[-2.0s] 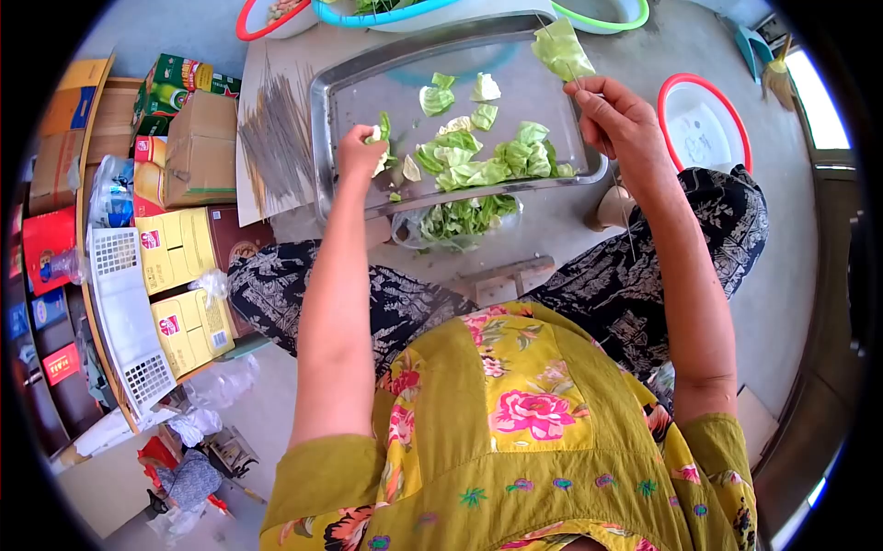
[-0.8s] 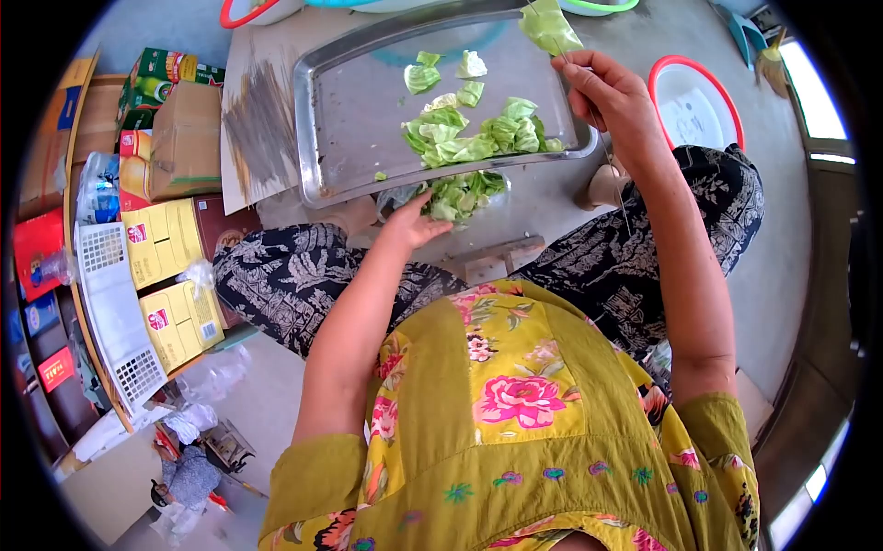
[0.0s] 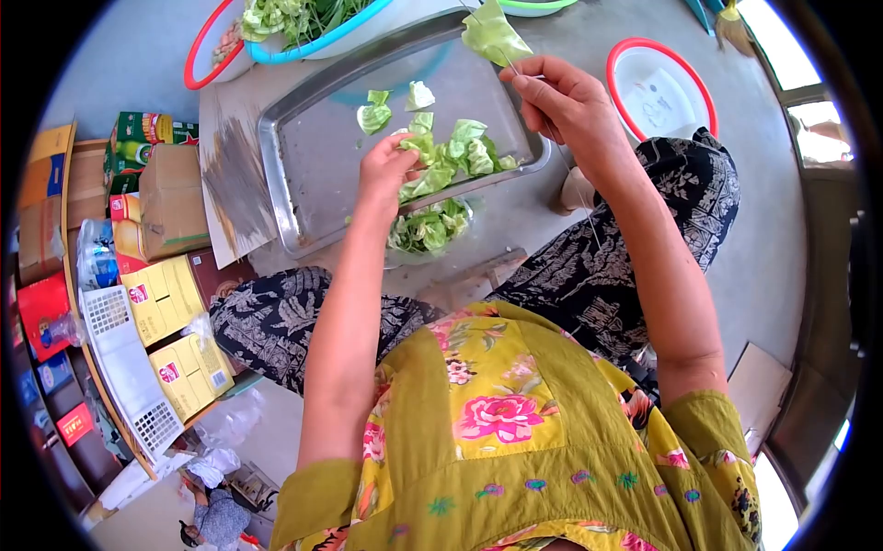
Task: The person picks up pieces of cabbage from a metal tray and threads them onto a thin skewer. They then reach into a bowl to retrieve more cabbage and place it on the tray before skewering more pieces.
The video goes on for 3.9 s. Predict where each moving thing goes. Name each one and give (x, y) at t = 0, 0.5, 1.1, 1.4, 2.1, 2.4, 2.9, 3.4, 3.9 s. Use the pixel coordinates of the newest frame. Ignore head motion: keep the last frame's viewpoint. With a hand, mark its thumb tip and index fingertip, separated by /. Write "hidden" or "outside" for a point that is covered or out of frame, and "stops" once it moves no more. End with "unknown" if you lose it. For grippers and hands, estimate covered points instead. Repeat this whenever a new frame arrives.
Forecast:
thin metal skewer: (538, 107) (527, 107) (531, 102) (511, 123) (463, 171) stops
flat green cabbage leaf: (494, 36) (481, 41) (487, 35) (464, 62) (413, 139) stops
folded pale green cabbage leaf: (466, 134) (466, 134) (435, 129) (387, 119) (359, 108) stops
left hand: (415, 151)/(415, 139) (402, 149)/(401, 137) (437, 140)/(428, 131) (389, 130)/(386, 124) (360, 118)/(361, 115) stops
right hand: (520, 77)/(507, 82) (508, 81)/(496, 86) (515, 79)/(502, 84) (493, 103)/(482, 109) (450, 169)/(446, 172) stops

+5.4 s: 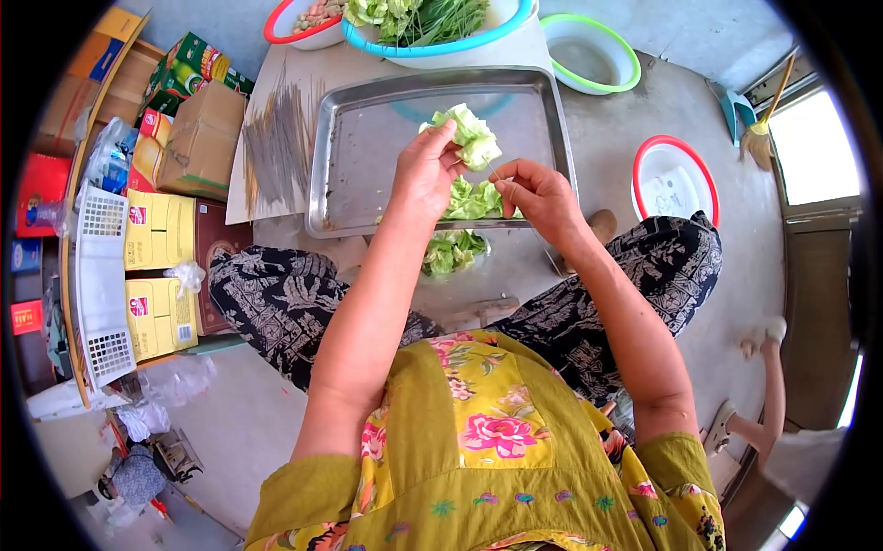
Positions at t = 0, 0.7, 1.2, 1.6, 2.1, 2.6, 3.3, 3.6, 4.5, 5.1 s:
thin metal skewer: (505, 193) (523, 186) (562, 160) (563, 159) (519, 195) (512, 200) (512, 201) (513, 200) stops
flat green cabbage leaf: (481, 152) (508, 151) (551, 129) (552, 129) (500, 169) stops
folded pale green cabbage leaf: (464, 127) (492, 126) (542, 102) (543, 102) (483, 147) stops
whitish cabbage piece: hidden hidden (478, 132) (473, 123) (450, 126) (444, 121) (447, 120) (457, 126) (456, 125) (464, 128)
left hand: (456, 126)/(460, 123) (479, 138)/(479, 135) (471, 131)/(466, 129) (471, 135)/(463, 129) (437, 130)/(432, 120) (434, 127)/(430, 117) (436, 125)/(432, 114) (442, 128)/(440, 118) (438, 123)/(439, 118) (448, 127)/(445, 121)
right hand: (500, 184)/(495, 181) (516, 175)/(510, 176) (558, 150)/(551, 155) (560, 147)/(553, 154) (512, 190)/(509, 194) (508, 197)/(507, 201) (508, 199)/(507, 203) (508, 198)/(506, 200) (508, 197)/(505, 195) (509, 191)/(507, 191)

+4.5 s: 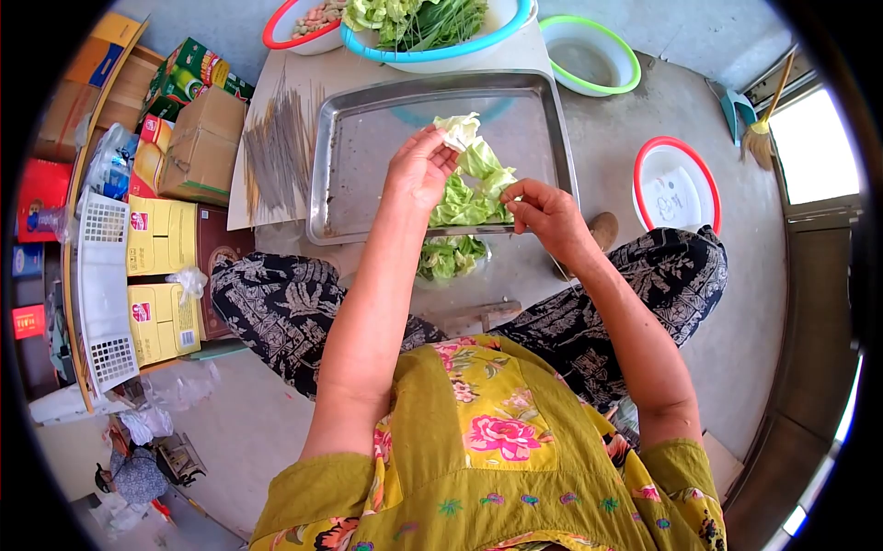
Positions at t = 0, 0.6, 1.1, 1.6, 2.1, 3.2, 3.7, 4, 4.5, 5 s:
thin metal skewer: (517, 205) (519, 202) (517, 204) (546, 168) (490, 107) outside hidden hidden hidden hidden
thin metal skewer: hidden hidden hidden hidden hidden hidden hidden hidden (277, 179) (369, 226)
flat green cabbage leaf: (498, 180) (500, 177) (497, 177) (541, 135) (488, 77) outside hidden hidden hidden hidden
folded pale green cabbage leaf: (480, 160) (483, 158) (483, 161) (539, 107) (488, 48) outside hidden hidden hidden hidden
whitish cabbage piece: (458, 131) (466, 134) (467, 136) (539, 76) (488, 17) outside hidden hidden hidden hidden
left hand: (440, 129)/(441, 124) (450, 133)/(447, 128) (449, 136)/(445, 127) (529, 232)/(529, 233) (502, 202)/(506, 199) (436, 21)/(433, 19) (288, 139)/(291, 138) (291, 191)/(292, 194) (295, 187)/(295, 192) (372, 239)/(376, 243)
right hand: (511, 205)/(508, 203) (512, 199)/(510, 199) (514, 203)/(511, 203) (541, 166)/(541, 164) (547, 156)/(541, 143) (531, 179)/(526, 170) (513, 185)/(502, 180) (500, 187)/(490, 184) (485, 186)/(477, 183) (479, 188)/(469, 189)

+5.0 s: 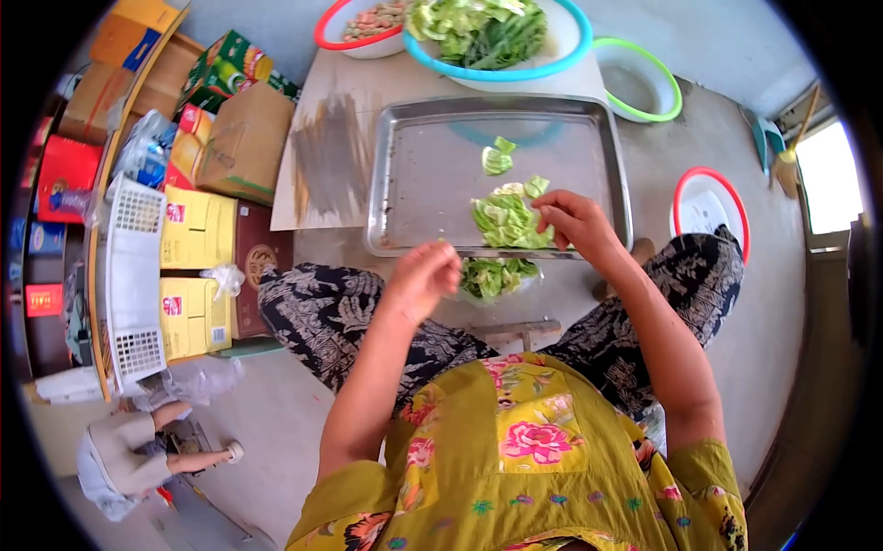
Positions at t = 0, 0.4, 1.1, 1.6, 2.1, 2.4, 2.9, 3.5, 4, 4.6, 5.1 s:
thin metal skewer: (444, 237) (594, 193) (588, 212) (576, 212) (595, 219) (597, 222) (588, 216) (566, 228) stops
rounded green cabbage piece: (495, 161) (495, 161) (495, 151) (503, 159) (554, 189) (559, 194) (515, 168) (492, 154) (496, 159) (502, 164) (528, 181)
left hand: (447, 249)/(450, 254) (523, 229)/(523, 234) (492, 161)/(486, 158) (502, 173)/(499, 164) (553, 199)/(550, 187) (551, 195)/(554, 182) (509, 169)/(512, 165) (487, 157)/(486, 153) (492, 162)/(491, 156) (498, 166)/(498, 158) (524, 181)/(521, 172)
right hand: (547, 210)/(536, 209) (594, 178)/(581, 182) (579, 203)/(566, 200) (565, 210)/(556, 202) (576, 196)/(572, 192) (579, 193)/(573, 201) (581, 206)/(564, 199) (568, 236)/(550, 229) (564, 235)/(547, 227) (562, 233)/(546, 223) (560, 224)/(548, 220)

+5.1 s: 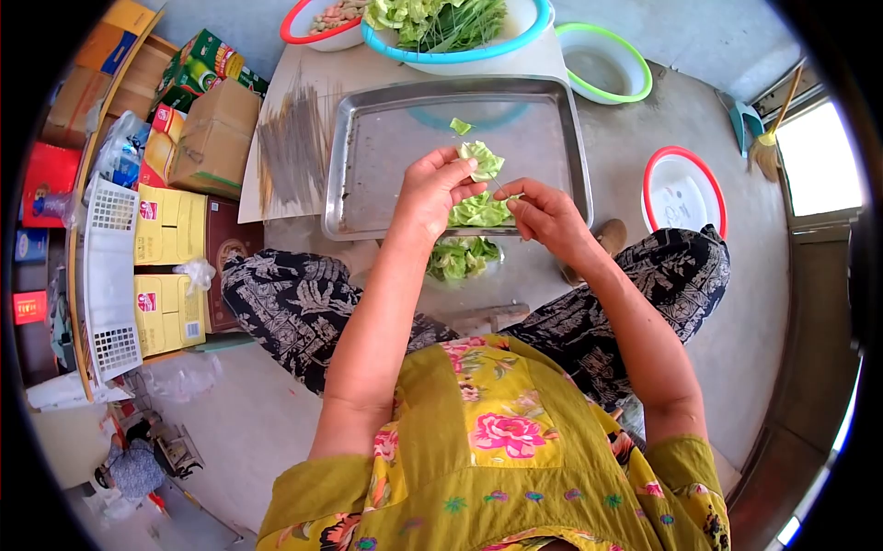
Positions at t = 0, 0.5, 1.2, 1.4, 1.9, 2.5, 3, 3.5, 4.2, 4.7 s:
thin metal skewer: (519, 204) (561, 180) (568, 171) (568, 170) (563, 176) (518, 214) stops
rounded green cabbage piece: (479, 160) (540, 128) (554, 122) (553, 123) (545, 130) (489, 175) stops
layered pale cabbage chunk: hidden hidden (524, 206) (526, 203) (495, 160) (447, 132) (451, 132) (449, 131) (456, 131) (457, 135)
left hand: (472, 159)/(471, 151) (458, 167)/(458, 164) (515, 198)/(508, 190) (522, 206)/(515, 200) (486, 157)/(482, 152) (436, 137)/(430, 130) (442, 137)/(434, 129) (441, 137)/(431, 129) (447, 136)/(438, 128) (447, 137)/(439, 131)
right hand: (512, 203)/(500, 199) (557, 167)/(545, 168) (571, 164)/(558, 163) (569, 164)/(557, 163) (566, 168)/(551, 169) (521, 211)/(510, 216) stops

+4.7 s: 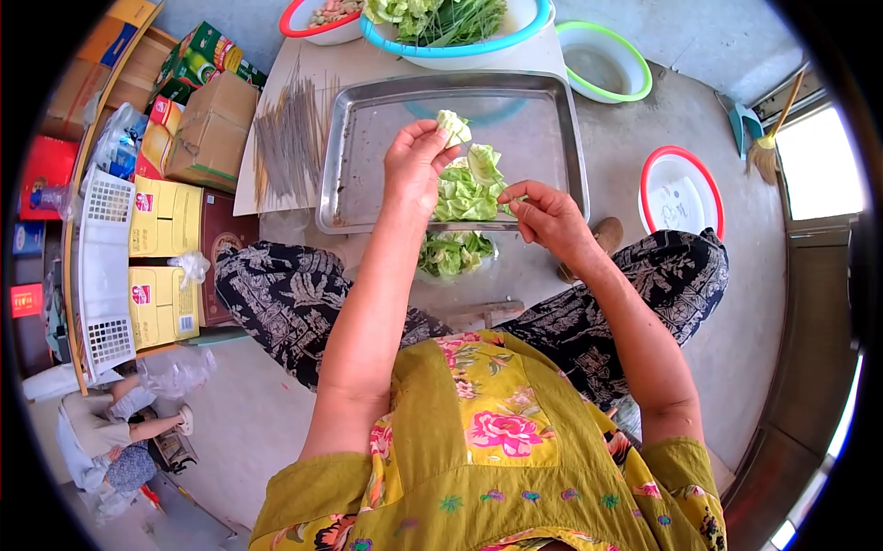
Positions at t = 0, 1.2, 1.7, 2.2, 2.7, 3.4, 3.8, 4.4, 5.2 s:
thin metal skewer: (512, 205) (507, 205) (508, 199) (506, 201) (506, 200) (505, 201) (502, 200) (506, 199) (519, 188)
layered pale cabbage chunk: (453, 128) (458, 136) (458, 134) (451, 139) (450, 137) (449, 138) (448, 137) (460, 135) (478, 126)
left hand: (442, 130)/(435, 124) (449, 134)/(452, 128) (448, 129)/(452, 129) (432, 125)/(438, 128) (426, 123)/(431, 123) (427, 124)/(428, 118) (427, 124)/(429, 117) (454, 130)/(447, 119) (474, 132)/(452, 107)
right hand: (513, 205)/(502, 205) (507, 200)/(495, 201) (510, 196)/(499, 197) (508, 201)/(494, 199) (510, 203)/(498, 199) (508, 204)/(494, 200) (507, 200)/(494, 196) (504, 192)/(492, 199) (516, 177)/(510, 178)

